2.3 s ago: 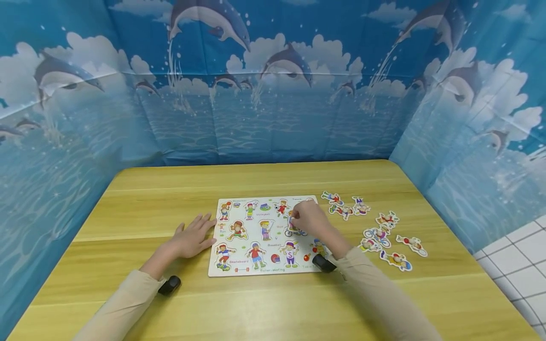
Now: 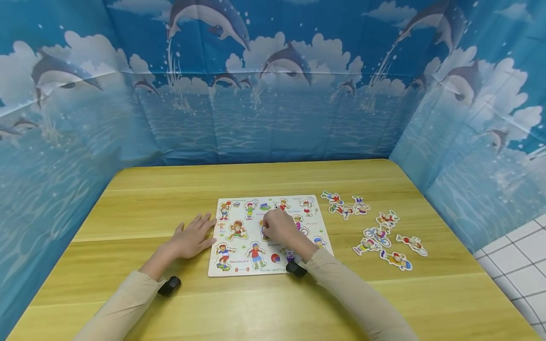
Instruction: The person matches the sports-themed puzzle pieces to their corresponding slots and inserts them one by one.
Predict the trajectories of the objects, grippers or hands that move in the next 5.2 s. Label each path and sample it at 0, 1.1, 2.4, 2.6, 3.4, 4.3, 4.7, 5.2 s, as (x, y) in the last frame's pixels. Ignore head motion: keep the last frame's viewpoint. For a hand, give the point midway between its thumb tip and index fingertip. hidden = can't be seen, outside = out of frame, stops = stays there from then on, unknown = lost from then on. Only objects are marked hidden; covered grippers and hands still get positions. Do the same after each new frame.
right hand: (274, 230) (277, 226) (314, 211) (321, 210) (348, 204) (353, 209) stops

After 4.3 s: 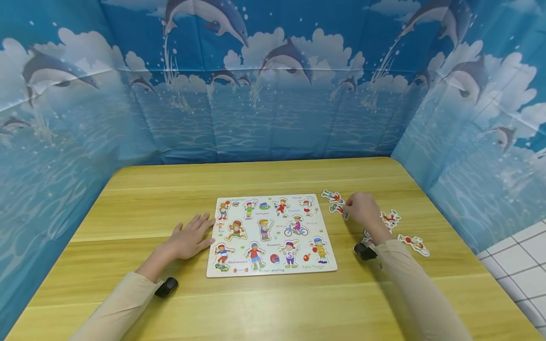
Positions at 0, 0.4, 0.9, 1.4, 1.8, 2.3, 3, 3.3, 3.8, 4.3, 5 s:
skateboarder puzzle piece: (340, 209) (340, 210) (340, 211) (340, 211) (340, 211) (339, 212) (338, 214) (338, 214) (338, 215) (334, 215) (311, 220)
right hand: (355, 209) (356, 213) (356, 212) (356, 213) (356, 213) (355, 213) (356, 211) (356, 211) (354, 212) (347, 212) (320, 215)

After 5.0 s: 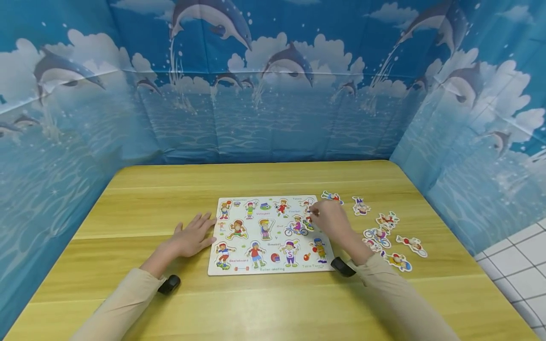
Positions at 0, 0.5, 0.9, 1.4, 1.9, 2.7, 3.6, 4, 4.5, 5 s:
skateboarder puzzle piece: (312, 218) (298, 221) (281, 225) (268, 230) (250, 238) (227, 253) stops
right hand: (320, 215) (305, 216) (287, 219) (275, 223) (256, 231) (237, 246) (232, 249) (231, 251) (238, 235) (270, 207)

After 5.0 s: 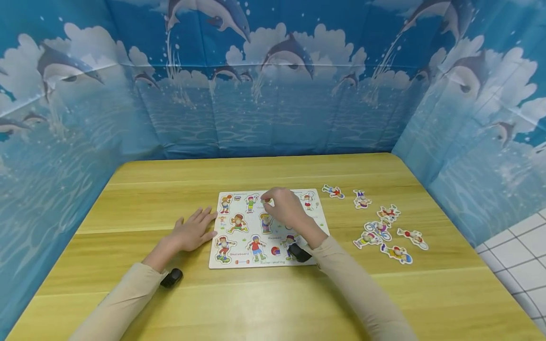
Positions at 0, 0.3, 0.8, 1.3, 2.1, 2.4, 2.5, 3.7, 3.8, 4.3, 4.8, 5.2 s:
roller skater puzzle piece: (334, 191) (334, 191) (334, 191) (333, 191) (333, 191) (333, 192) (333, 192) (333, 192) (334, 193) (327, 187) (310, 191) (305, 193)
right hand: (271, 202) (281, 199) (301, 192) (321, 187) (341, 189) (343, 193) (342, 193) (345, 192) (346, 192) (338, 190) (319, 187) (312, 191)

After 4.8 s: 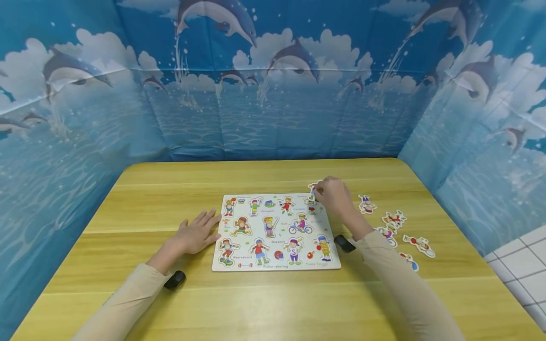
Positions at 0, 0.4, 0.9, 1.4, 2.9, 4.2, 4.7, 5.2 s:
roller skater puzzle piece: (315, 193) (310, 196) (301, 203) (290, 214) (265, 243) (259, 251) stops
right hand: (324, 190) (317, 194) (309, 204) (298, 216) (274, 240) (269, 252) stops

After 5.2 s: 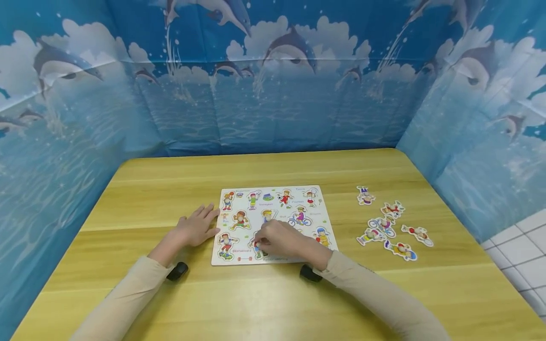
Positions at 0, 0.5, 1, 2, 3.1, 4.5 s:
right hand: (266, 244) (276, 237) (290, 230) (321, 222) (360, 216) (374, 236)

